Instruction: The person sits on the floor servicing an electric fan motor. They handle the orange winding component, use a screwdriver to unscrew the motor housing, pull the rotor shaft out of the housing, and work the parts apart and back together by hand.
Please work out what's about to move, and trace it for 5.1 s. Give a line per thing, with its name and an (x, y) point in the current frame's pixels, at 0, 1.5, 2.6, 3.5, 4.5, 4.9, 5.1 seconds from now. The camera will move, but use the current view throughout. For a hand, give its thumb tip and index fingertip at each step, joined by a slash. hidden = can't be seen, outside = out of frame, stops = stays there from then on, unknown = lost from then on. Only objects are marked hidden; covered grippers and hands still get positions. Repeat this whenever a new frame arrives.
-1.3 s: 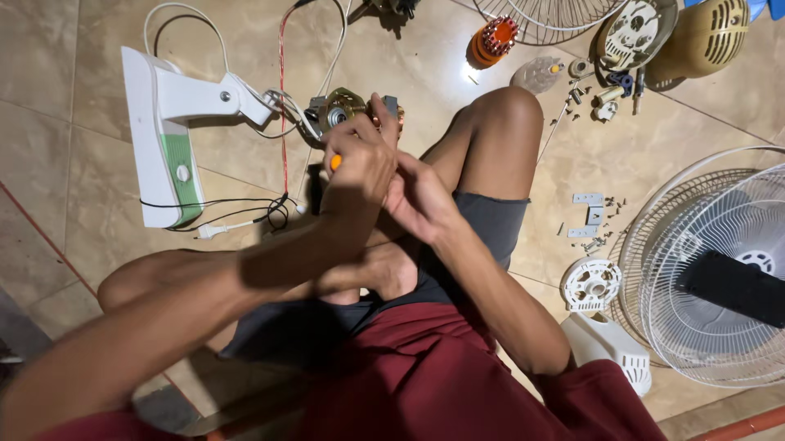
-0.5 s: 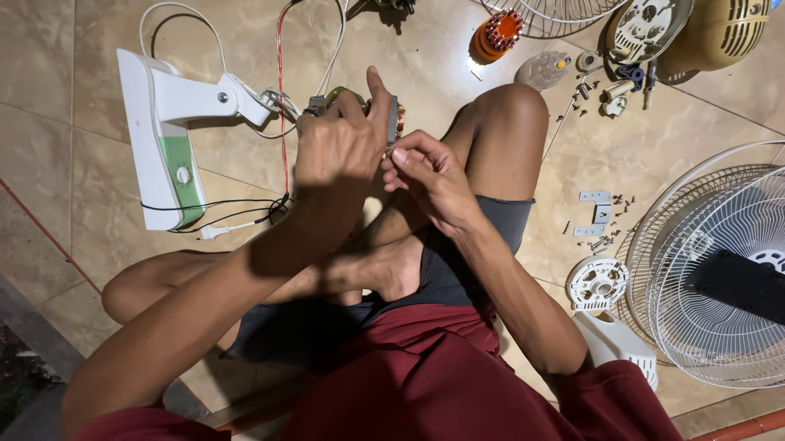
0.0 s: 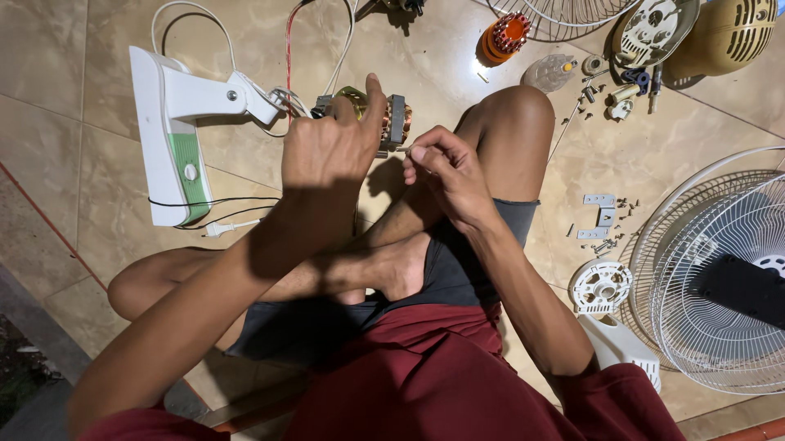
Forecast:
orange-handled screwdriver: hidden (319, 184) (376, 116) (404, 191) (366, 192) (342, 168) (350, 165)
brass-coloured motor housing: (348, 104) (340, 127) stops
copper-wound stator: (395, 121) (379, 134) stops
left hand: (346, 131)/(364, 73) (373, 165)/(376, 156) (422, 108)/(419, 102) (426, 163)/(428, 150) (443, 173)/(447, 162) (403, 143)/(403, 130) (407, 146)/(409, 142)
right hand: (416, 151)/(414, 154) (395, 164)/(391, 167) (429, 120)/(436, 119) (443, 191)/(444, 177) (462, 183)/(460, 166) (478, 82)/(480, 76) (483, 64)/(481, 64)

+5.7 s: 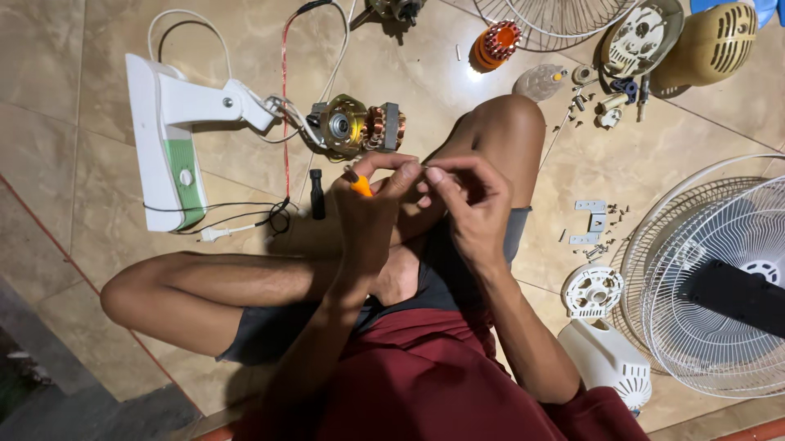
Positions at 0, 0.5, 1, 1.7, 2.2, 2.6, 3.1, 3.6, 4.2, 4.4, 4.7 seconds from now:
orange-handled screwdriver: (361, 186) (393, 219) (384, 228) (379, 157) (367, 159) (369, 159) (369, 158) (363, 165) stops
left hand: (415, 165)/(414, 162) (411, 204)/(397, 209) (409, 205)/(403, 187) (333, 142)/(314, 116) (336, 152)/(320, 127) (339, 152)/(322, 128) stops
right hand: (435, 169)/(434, 164) (428, 217)/(435, 213) (429, 213)/(430, 183) (376, 166)/(385, 145) (365, 170)/(372, 148) (368, 171)/(374, 148) (367, 168)/(371, 147) (360, 175)/(365, 157) (359, 175)/(371, 167) stops

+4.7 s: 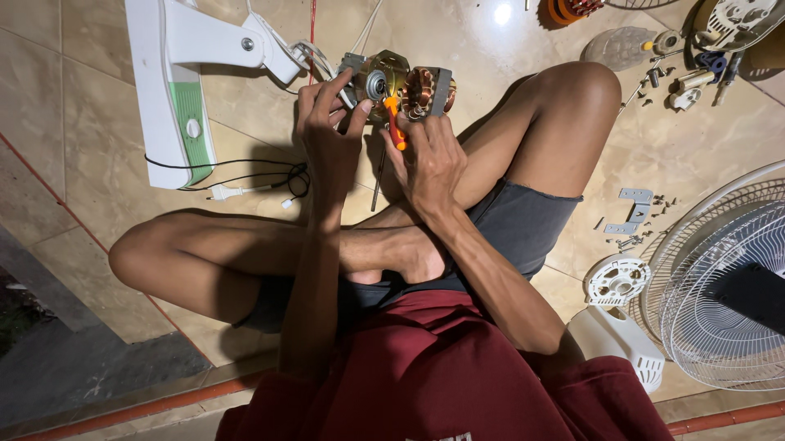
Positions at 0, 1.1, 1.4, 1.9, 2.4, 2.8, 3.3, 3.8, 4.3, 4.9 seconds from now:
orange-handled screwdriver: (394, 123) (448, 129) (459, 127) (438, 129) (461, 107) (547, 91) (543, 105) (481, 87) (525, 84) (455, 101)
brass-coloured motor housing: (381, 83) (385, 80) (381, 82) (377, 105) (373, 104) (355, 96) (342, 76) (340, 63) (344, 55) (355, 68)
left hand: (367, 104)/(349, 70) (369, 58)/(350, 55) (364, 55)/(360, 57) (350, 99)/(350, 80) (344, 93)/(349, 83) (333, 81)/(334, 85) (318, 69)/(324, 87) (315, 60)/(320, 82) (316, 45)/(313, 62) (329, 50)/(332, 54)
right hand: (385, 134)/(402, 123) (449, 132)/(463, 126) (460, 133)/(475, 126) (443, 138)/(456, 123) (464, 116)/(475, 100) (548, 101)/(560, 88) (541, 115)/(551, 114) (503, 100)/(490, 77) (535, 94)/(527, 73) (454, 111)/(464, 89)

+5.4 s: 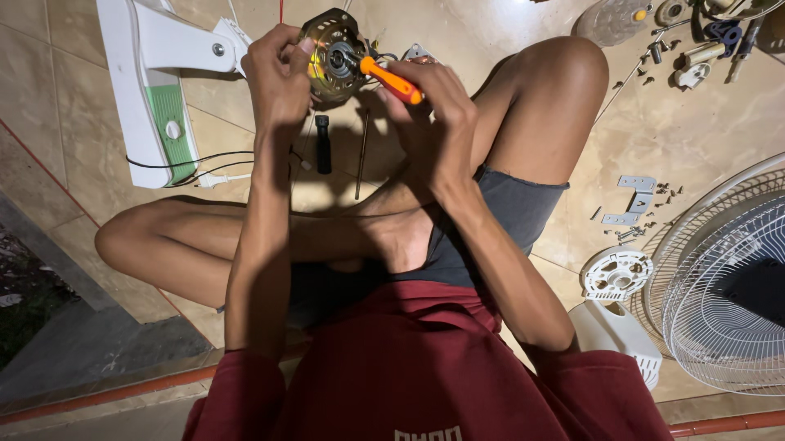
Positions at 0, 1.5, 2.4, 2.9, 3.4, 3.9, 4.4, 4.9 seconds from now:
orange-handled screwdriver: (389, 78) (377, 59) (395, 47) (391, 48) (379, 39) (399, 43) (407, 91) (385, 116)
brass-coloured motor housing: (334, 58) (348, 63) (352, 68) (355, 72) (358, 78) (360, 81) (351, 76) (361, 77)
left hand: (309, 42)/(313, 43) (329, 36)/(326, 39) (330, 41)/(323, 34) (335, 42)/(332, 34) (341, 46)/(339, 36) (346, 50)/(343, 43) (327, 65)/(331, 72) (337, 84)/(335, 91)
right hand: (384, 90)/(396, 63) (371, 67)/(384, 41) (396, 49)/(399, 35) (391, 56)/(395, 39) (384, 48)/(380, 33) (404, 49)/(399, 30) (403, 99)/(422, 82) (379, 123)/(400, 121)

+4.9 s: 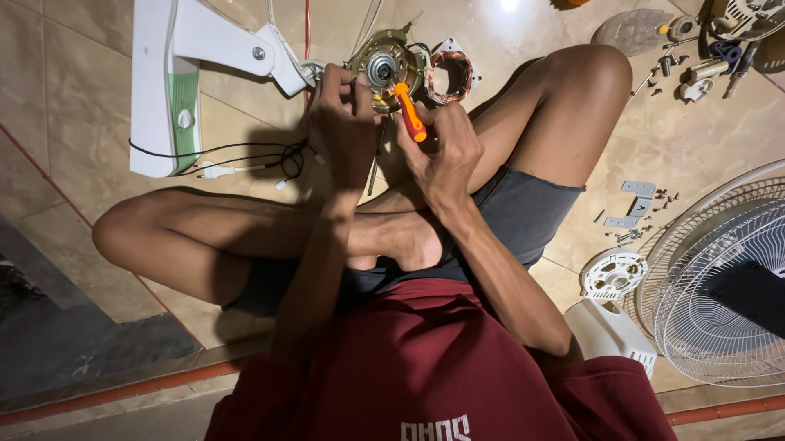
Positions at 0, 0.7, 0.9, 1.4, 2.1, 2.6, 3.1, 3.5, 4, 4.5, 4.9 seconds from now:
orange-handled screwdriver: (410, 111) (408, 111) (407, 111) (414, 105) (418, 115) (432, 121) (415, 74) (406, 80) (456, 76) (493, 116) (504, 123)
left hand: (360, 76)/(356, 84) (362, 77)/(360, 83) (362, 75)/(362, 82) (363, 70)/(364, 77) (364, 66)/(364, 69) (366, 61)/(363, 67) (368, 61)/(362, 70) (373, 64)/(367, 71) (372, 68)/(368, 71) (373, 75)/(359, 56) (396, 84)/(393, 62)
right hand: (402, 118)/(425, 117) (402, 116)/(424, 119) (401, 116)/(426, 122) (410, 116)/(431, 112) (412, 124)/(431, 126) (430, 132)/(447, 123) (429, 89)/(419, 55) (422, 68)/(421, 65) (445, 80)/(445, 73) (471, 101)/(464, 105) (479, 108)/(461, 105)

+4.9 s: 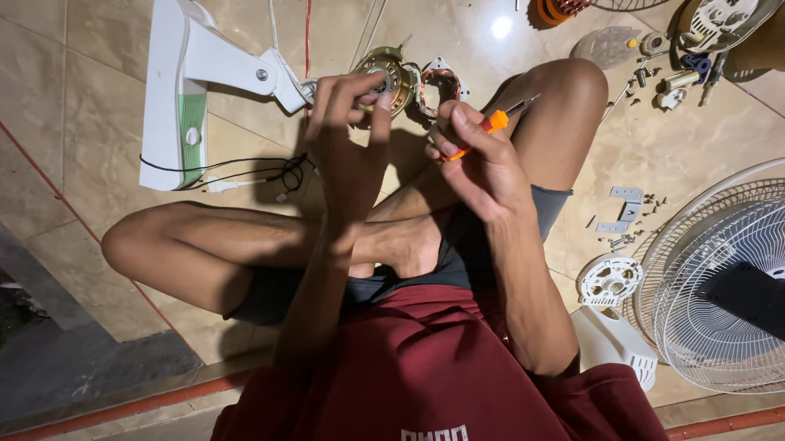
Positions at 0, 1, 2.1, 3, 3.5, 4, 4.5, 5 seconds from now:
orange-handled screwdriver: (486, 129) (485, 123) (509, 120) (490, 111) (419, 180) (422, 139) (443, 51) (583, 145)
brass-coloured motor housing: (384, 83) (385, 86) (387, 83) (369, 56) (362, 62) (355, 56) (376, 50) (377, 48)
copper-wound stator: (439, 91) (439, 91) (439, 91) (439, 91) (376, 140) (400, 118) (432, 58) (445, 48)
left hand: (384, 96)/(381, 76) (363, 100)/(359, 95) (365, 92)/(358, 89) (334, 42)/(328, 44) (328, 47)/(319, 36) (312, 43)/(309, 42) (349, 47)/(342, 50) (387, 91)/(374, 81)
right hand: (462, 115)/(445, 114) (433, 140)/(455, 133) (491, 117)/(481, 120) (459, 108)/(483, 73) (408, 127)/(381, 151) (382, 145)/(384, 130) (432, 81)/(454, 47) (569, 93)/(581, 107)

